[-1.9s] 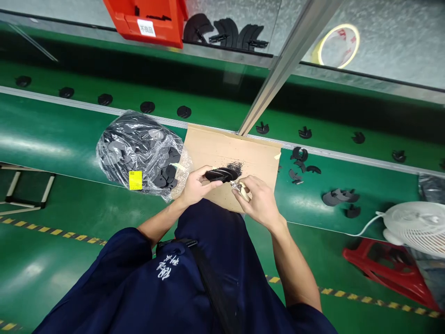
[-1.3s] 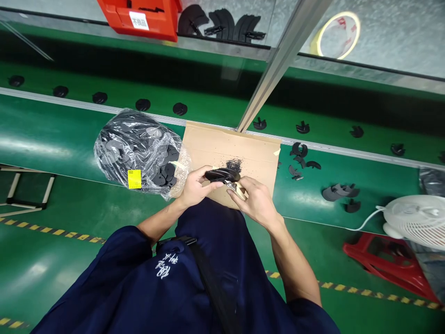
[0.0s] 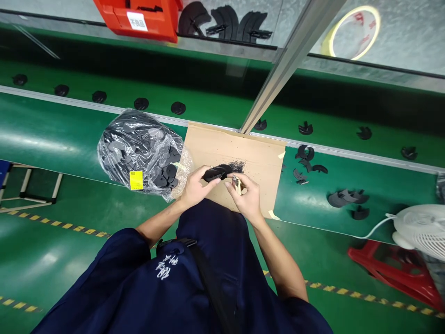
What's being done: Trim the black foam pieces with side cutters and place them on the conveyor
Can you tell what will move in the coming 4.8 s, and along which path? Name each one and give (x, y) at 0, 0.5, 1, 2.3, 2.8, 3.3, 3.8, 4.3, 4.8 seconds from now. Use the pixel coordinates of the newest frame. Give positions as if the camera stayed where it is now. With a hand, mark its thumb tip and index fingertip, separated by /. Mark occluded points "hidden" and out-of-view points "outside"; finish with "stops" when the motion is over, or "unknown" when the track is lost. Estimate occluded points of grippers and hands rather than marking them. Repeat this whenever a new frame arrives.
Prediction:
side cutters: (238, 186) (236, 179) (241, 178) (244, 182) (235, 181) (238, 189) (237, 191) (243, 193) (244, 195)
round black foam piece: (218, 173) (221, 174) hidden (202, 116) stops
curved black foam piece: (261, 124) (261, 124) (261, 124) hidden (223, 187) (221, 196) (219, 199) (224, 199) (226, 202)
small black foam insert: hidden hidden hidden hidden hidden (174, 170) (185, 168) (221, 188) (224, 190)
left hand: (220, 178)/(215, 174) (225, 178)/(224, 171) unknown
right hand: (224, 180)/(225, 178) (228, 174)/(227, 178) (239, 175)/(240, 180) (242, 180)/(239, 179) (224, 179)/(224, 180) (225, 188)/(228, 188) (222, 189)/(226, 190) (229, 190)/(230, 191) (226, 192)/(229, 191)

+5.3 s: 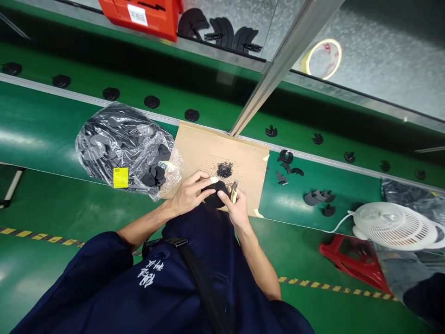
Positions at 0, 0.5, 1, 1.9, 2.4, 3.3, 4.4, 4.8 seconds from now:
side cutters: (234, 193) (235, 196) (234, 203) (235, 204) (239, 197) (233, 195) (218, 199) (238, 191)
curved black foam piece: (217, 198) (215, 196) (218, 196) (213, 195) (213, 194) (212, 193) (216, 188) (220, 193)
left hand: (214, 189)/(221, 178) (215, 189)/(217, 175) (218, 197)/(224, 187) (220, 201)/(224, 184) (220, 198)/(223, 190) (220, 198)/(221, 190) (214, 186)/(219, 184) (214, 188)/(223, 186)
right hand: (217, 189)/(220, 189) (218, 190)/(221, 191) (221, 196)/(220, 196) (221, 197)/(221, 197) (230, 194)/(228, 191) (236, 191)/(232, 195) (224, 190)/(220, 194) (240, 187)/(234, 187)

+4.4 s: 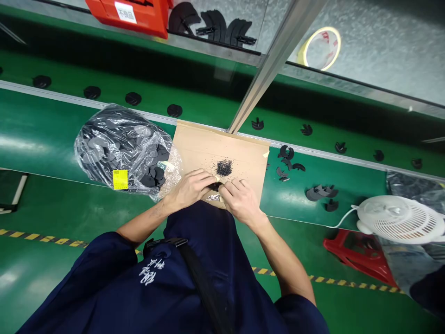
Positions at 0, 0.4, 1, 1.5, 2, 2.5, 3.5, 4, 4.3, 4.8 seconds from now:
side cutters: (216, 198) (237, 189) (233, 193) (228, 194) (232, 184) (239, 181) (235, 183) (235, 186) (239, 186) (236, 175)
curved black foam piece: (215, 186) (218, 191) (218, 194) (217, 195) (216, 190) (212, 179) (202, 114) (193, 115) stops
small black foam insert: (213, 186) (216, 189) (216, 192) (215, 193) (215, 189) (211, 176) (201, 113) (198, 112) (196, 112) (193, 111)
curved black foam piece: (257, 124) (257, 124) (257, 124) (257, 124) (257, 124) (257, 124) (257, 124) (257, 124) (291, 107) (222, 166)
left hand: (212, 185)/(218, 182) (212, 187)/(221, 185) (215, 191)/(221, 187) (214, 193)/(221, 189) (215, 192)/(221, 184) (215, 180)/(215, 178) (211, 109)/(210, 111) (246, 120)/(247, 118) (243, 114)/(241, 114) (219, 161)/(213, 160)
right hand: (222, 189)/(219, 192) (238, 185)/(232, 185) (236, 189)/(228, 185) (232, 187)/(230, 193) (242, 183)/(235, 185) (225, 180)/(227, 179) (231, 183)/(230, 186) (231, 187)/(232, 183) (238, 183)/(233, 182) (231, 171)/(225, 172)

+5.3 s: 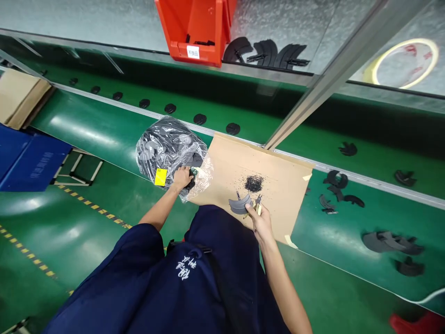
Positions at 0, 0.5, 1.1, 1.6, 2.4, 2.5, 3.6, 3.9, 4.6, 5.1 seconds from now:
side cutters: (259, 205) (254, 212) (254, 209) (251, 209) (250, 210) (249, 211) (256, 211) (255, 211) (259, 215) (258, 216)
curved black foam piece: (240, 205) (235, 210) (232, 208) (232, 211) (233, 214) (233, 214) (236, 213) (237, 212) (238, 209) (240, 210)
small black foam insert: (191, 176) (204, 172) (228, 193) (229, 202) (233, 205) (234, 206) (236, 202) stops
left hand: (192, 175)/(190, 170) (202, 167)/(200, 171) (226, 187)/(227, 183) (231, 194)/(235, 195) (234, 196)/(240, 198) (236, 199)/(242, 199) (237, 202)/(243, 193) (237, 202)/(242, 194) (238, 209)/(240, 199) (238, 209)/(241, 200)
right hand: (243, 202)/(246, 201) (239, 205)/(243, 206) (238, 202)/(241, 204) (236, 203)/(239, 205) (236, 203)/(237, 205) (233, 204)/(238, 206) (239, 204)/(243, 204) (238, 204)/(243, 205) (241, 207)/(247, 208) (242, 208)/(247, 211)

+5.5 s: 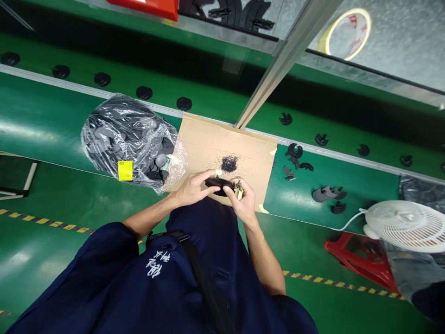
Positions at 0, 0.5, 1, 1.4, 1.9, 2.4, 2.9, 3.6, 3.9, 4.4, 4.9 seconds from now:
side cutters: (238, 190) (238, 190) (239, 190) (242, 188) (240, 188) (229, 197) (216, 197) (240, 192) (243, 186) (242, 187) (239, 194)
left hand: (220, 186)/(221, 173) (219, 186)/(219, 175) (219, 177)/(219, 168) (222, 185)/(220, 179) (222, 183)/(220, 178) (217, 175)/(222, 168) (222, 180)/(225, 165) (219, 180)/(218, 167) (221, 181)/(225, 169) (221, 181)/(226, 171) (224, 187)/(227, 178)
right hand: (223, 184)/(228, 188) (224, 184)/(228, 187) (226, 182)/(229, 185) (226, 183)/(229, 187) (225, 182)/(227, 186) (228, 186)/(223, 184) (221, 187)/(214, 187) (227, 182)/(229, 184) (226, 180)/(230, 183) (226, 180)/(229, 183) (226, 185)/(225, 187)

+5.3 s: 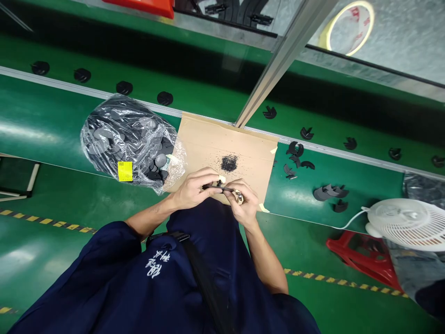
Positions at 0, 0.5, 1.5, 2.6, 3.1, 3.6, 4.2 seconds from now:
side cutters: (238, 197) (237, 199) (238, 198) (246, 191) (243, 192) (242, 191) (241, 208)
small black foam insert: (212, 186) (210, 189) (213, 178) (204, 168) (218, 178) (219, 180) (213, 194)
left hand: (223, 190)/(227, 182) (220, 191)/(226, 184) (218, 179)/(217, 170) (205, 161)/(202, 161) (220, 176)/(215, 175) (222, 182)/(225, 174) (226, 199)/(229, 190)
right hand: (224, 189)/(224, 188) (222, 192)/(222, 193) (221, 191)/(225, 192) (229, 187)/(231, 189) (224, 188)/(228, 189) (225, 186)/(228, 190) (226, 199)/(222, 196)

